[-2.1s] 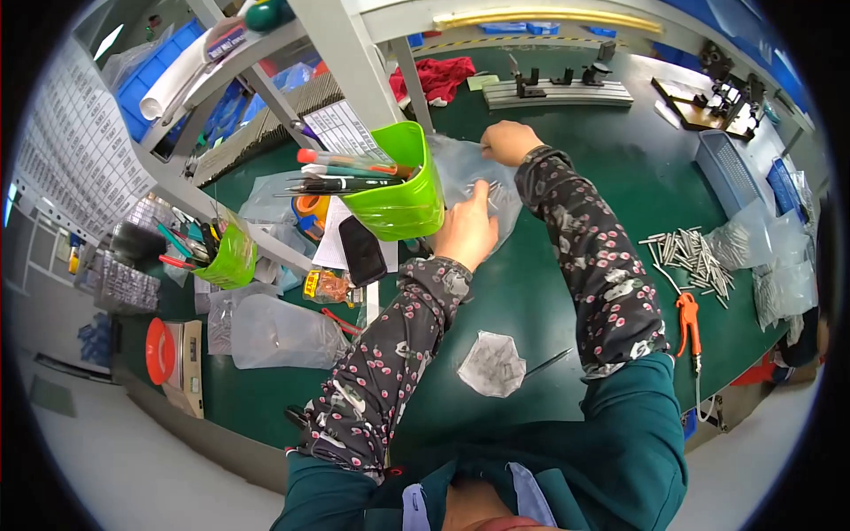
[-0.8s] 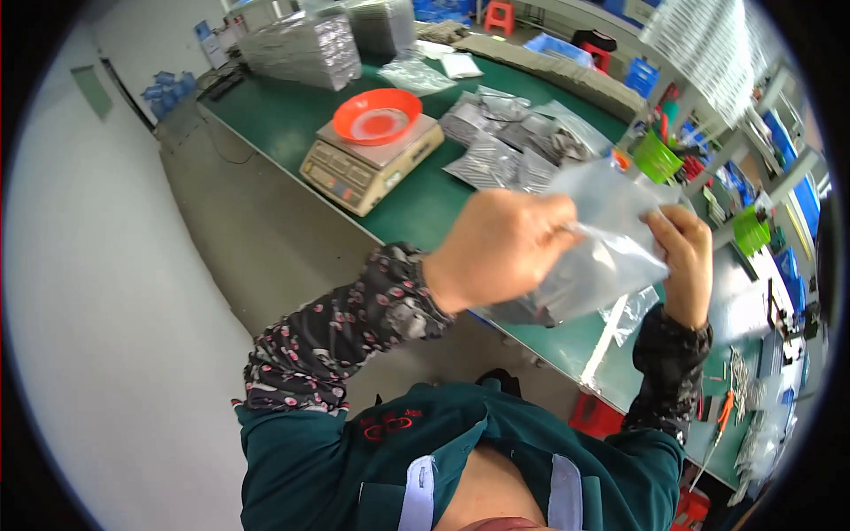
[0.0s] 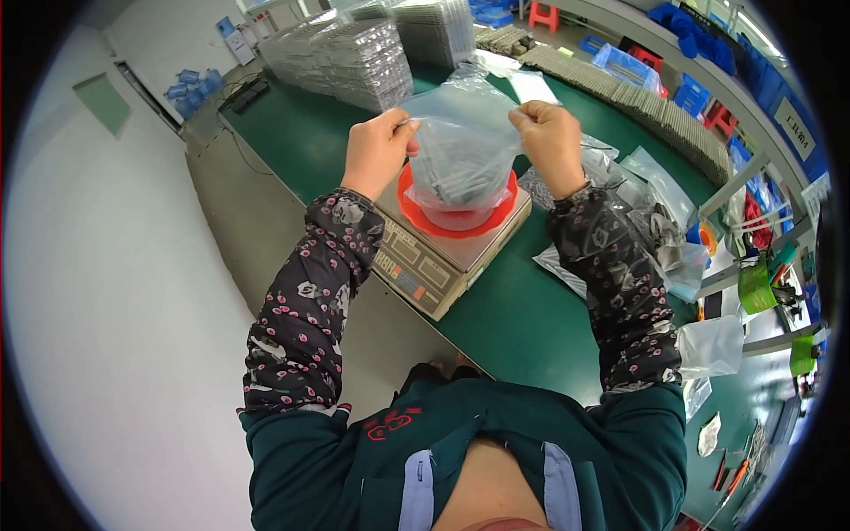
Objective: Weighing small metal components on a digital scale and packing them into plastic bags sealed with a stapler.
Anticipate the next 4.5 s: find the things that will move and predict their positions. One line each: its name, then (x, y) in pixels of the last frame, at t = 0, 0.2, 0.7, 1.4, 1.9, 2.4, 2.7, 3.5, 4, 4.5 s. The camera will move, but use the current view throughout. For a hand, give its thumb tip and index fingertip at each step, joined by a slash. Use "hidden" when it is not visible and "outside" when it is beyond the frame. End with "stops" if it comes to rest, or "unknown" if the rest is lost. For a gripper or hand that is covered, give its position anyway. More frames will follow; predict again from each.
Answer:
clear plastic bag of metal pins: (460, 153) (469, 164) (484, 175) (484, 175) (484, 175) (484, 175) (484, 175) (530, 160) (599, 351) (587, 355)
left hand: (415, 124)/(413, 128) (426, 137)/(423, 141) (424, 138)/(424, 135) (426, 385)/(428, 380) (410, 449)/(403, 433) (417, 313)/(418, 299) (420, 172)/(446, 137) (465, 124)/(453, 118) (561, 315)/(560, 307) (540, 324)/(545, 314)
right hand: (510, 114)/(514, 114) (517, 127)/(520, 130) (548, 123)/(554, 115) (543, 350)/(539, 350) (524, 361)/(520, 360) (543, 335)/(541, 329) (560, 189)/(539, 159) (626, 178)/(627, 172) (644, 394)/(644, 392) (600, 418)/(658, 365)

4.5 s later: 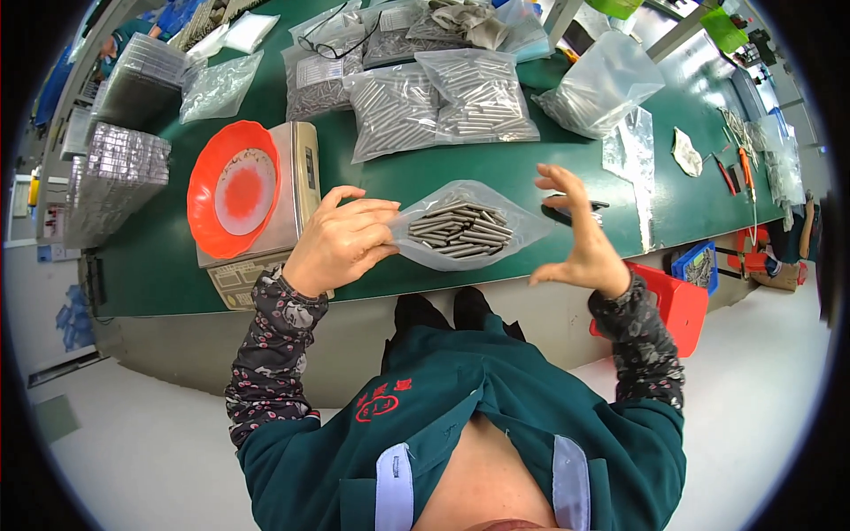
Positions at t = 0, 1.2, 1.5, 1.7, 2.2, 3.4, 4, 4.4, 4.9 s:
clear plastic bag of metal pins: (465, 227) (459, 235) (462, 230) (461, 230) (464, 234) (466, 238) (465, 246) (467, 239) (465, 236)
left hand: (391, 248)/(384, 240) (432, 268)/(424, 222) (394, 230)/(410, 226) (386, 218)/(393, 223) (412, 206)/(409, 230) (407, 226)/(417, 230) (405, 218)/(410, 246) (403, 209)/(400, 232) (396, 219)/(392, 219)
right hand: (528, 277)/(546, 182) (525, 238)/(526, 235) (534, 216)/(526, 221) (531, 209)/(528, 212) (513, 199)/(520, 215) (532, 207)/(533, 227) (523, 215)/(517, 232) (536, 215)/(533, 231) (539, 217)/(538, 209)

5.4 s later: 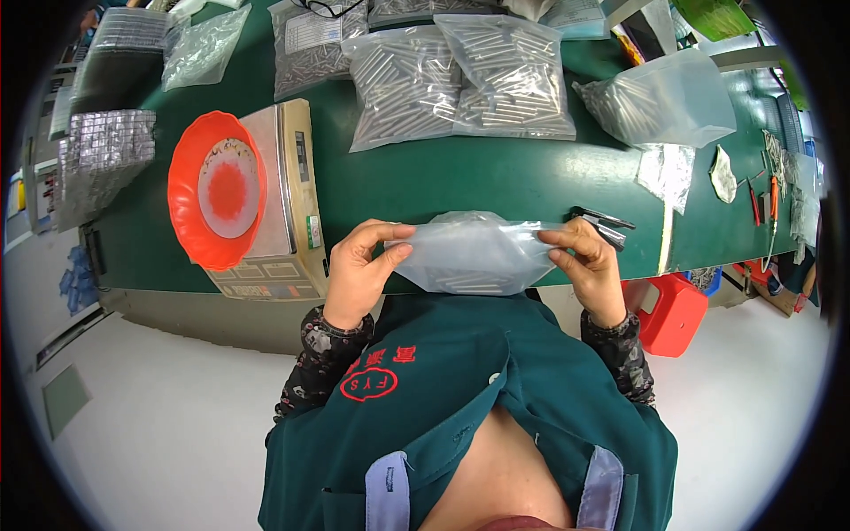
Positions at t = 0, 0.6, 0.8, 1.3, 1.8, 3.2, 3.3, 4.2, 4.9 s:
clear plastic bag of metal pins: (473, 254) (472, 255) (471, 255) (473, 257) (471, 257) (478, 257) (487, 256) (494, 269) (491, 270)
left hand: (408, 248)/(408, 231) (404, 252)/(404, 239) (404, 249)/(399, 244) (402, 242)/(401, 240) (396, 247)/(409, 246) (431, 258)/(427, 247) (450, 260)/(451, 246) (481, 259)/(476, 241) (496, 248)/(485, 239)
right hand: (550, 258)/(541, 236) (559, 258)/(550, 238) (561, 258)/(558, 250) (556, 250)/(554, 249) (560, 258)/(545, 245) (542, 250)/(536, 243) (541, 248)/(534, 240) (514, 247)/(520, 245) (589, 232)/(607, 206)

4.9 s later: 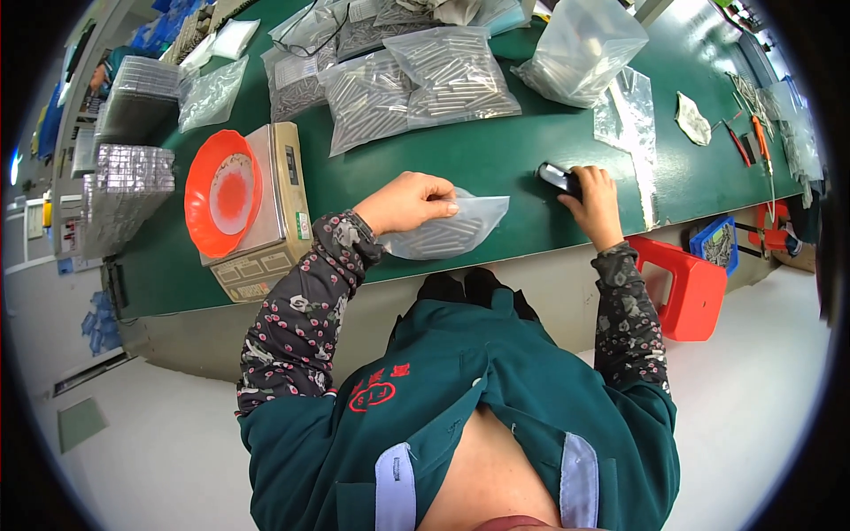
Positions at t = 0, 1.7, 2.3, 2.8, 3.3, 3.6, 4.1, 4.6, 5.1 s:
clear plastic bag of metal pins: (449, 227) (420, 230) (404, 227) (406, 233) (390, 239) (415, 228) (415, 228) (425, 215) (431, 194)
black stapler: (563, 181) (457, 155) (466, 158) (407, 172) (399, 165) (369, 170) (561, 156) (571, 194) (571, 194)
left hand: (455, 212)/(447, 210) (420, 215)/(417, 209) (385, 222)/(386, 213) (385, 218)/(385, 214) (371, 219)/(367, 217) (359, 216)/(353, 215) (419, 263)/(388, 205) (438, 268)/(410, 191) (425, 199)/(411, 201)
right hand: (561, 199)/(572, 170) (432, 144)/(464, 152) (441, 140)/(471, 152) (382, 163)/(420, 163) (376, 156)/(411, 156) (348, 163)/(381, 164) (548, 152)/(573, 150) (461, 267)/(461, 184) (455, 183)/(466, 178)

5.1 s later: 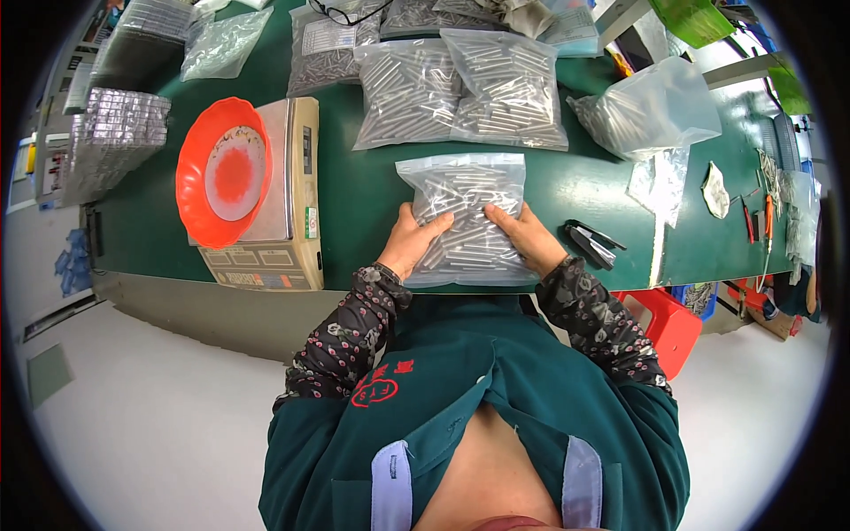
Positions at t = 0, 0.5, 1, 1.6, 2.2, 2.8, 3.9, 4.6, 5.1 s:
clear plastic bag of metal pins: (465, 219) (468, 230) (425, 85) (444, 79) stops
left hand: (450, 215)/(430, 208) (451, 254)/(427, 227) (376, 105)/(358, 87) (448, 83)/(429, 41) (454, 110)/(444, 73) (615, 224)/(623, 213) (668, 216)/(669, 210) (649, 187)/(650, 182) (734, 196)/(741, 190)
right hand: (487, 207)/(493, 198) (488, 267)/(495, 223) (467, 117)/(480, 93) (540, 248)/(539, 239) (588, 345)/(589, 339) (697, 328)/(698, 328) (794, 170)/(800, 184) (807, 199)/(800, 201) unknown

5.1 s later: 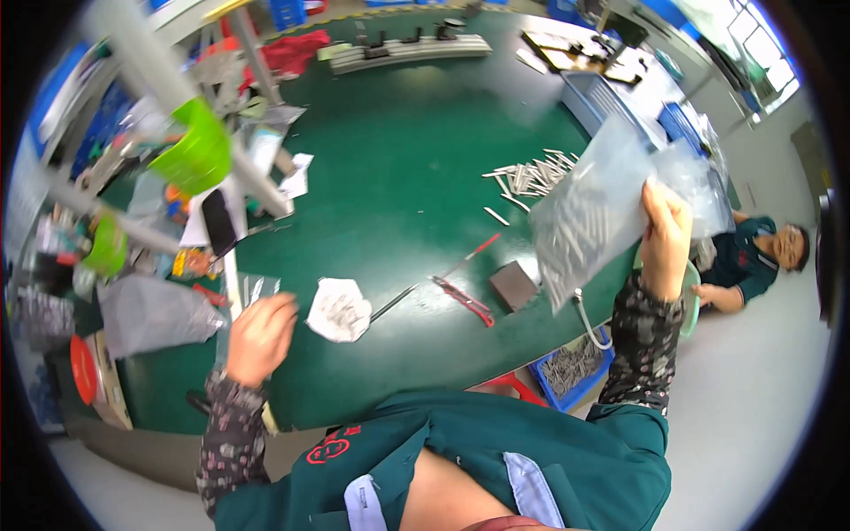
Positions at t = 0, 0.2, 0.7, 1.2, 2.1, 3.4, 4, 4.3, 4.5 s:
clear plastic bag of metal pins: (591, 212) (445, 353) (178, 520) (88, 449) (66, 360) (69, 375) stops
left hand: (287, 324)/(289, 311) (304, 329)/(315, 287) (184, 516)/(177, 514) (79, 453)/(81, 457) (56, 363)/(56, 362) (89, 426)/(84, 419) (89, 425)/(85, 419) (92, 426)/(90, 422) (97, 429)/(95, 425)
right hand: (645, 182)/(648, 220) (567, 307)/(589, 337) (173, 515)/(191, 510) (67, 424)/(76, 416) (54, 343)/(61, 339) (127, 399)/(127, 396) (111, 396)/(109, 392) (46, 358)/(44, 356) (68, 351)/(69, 346)

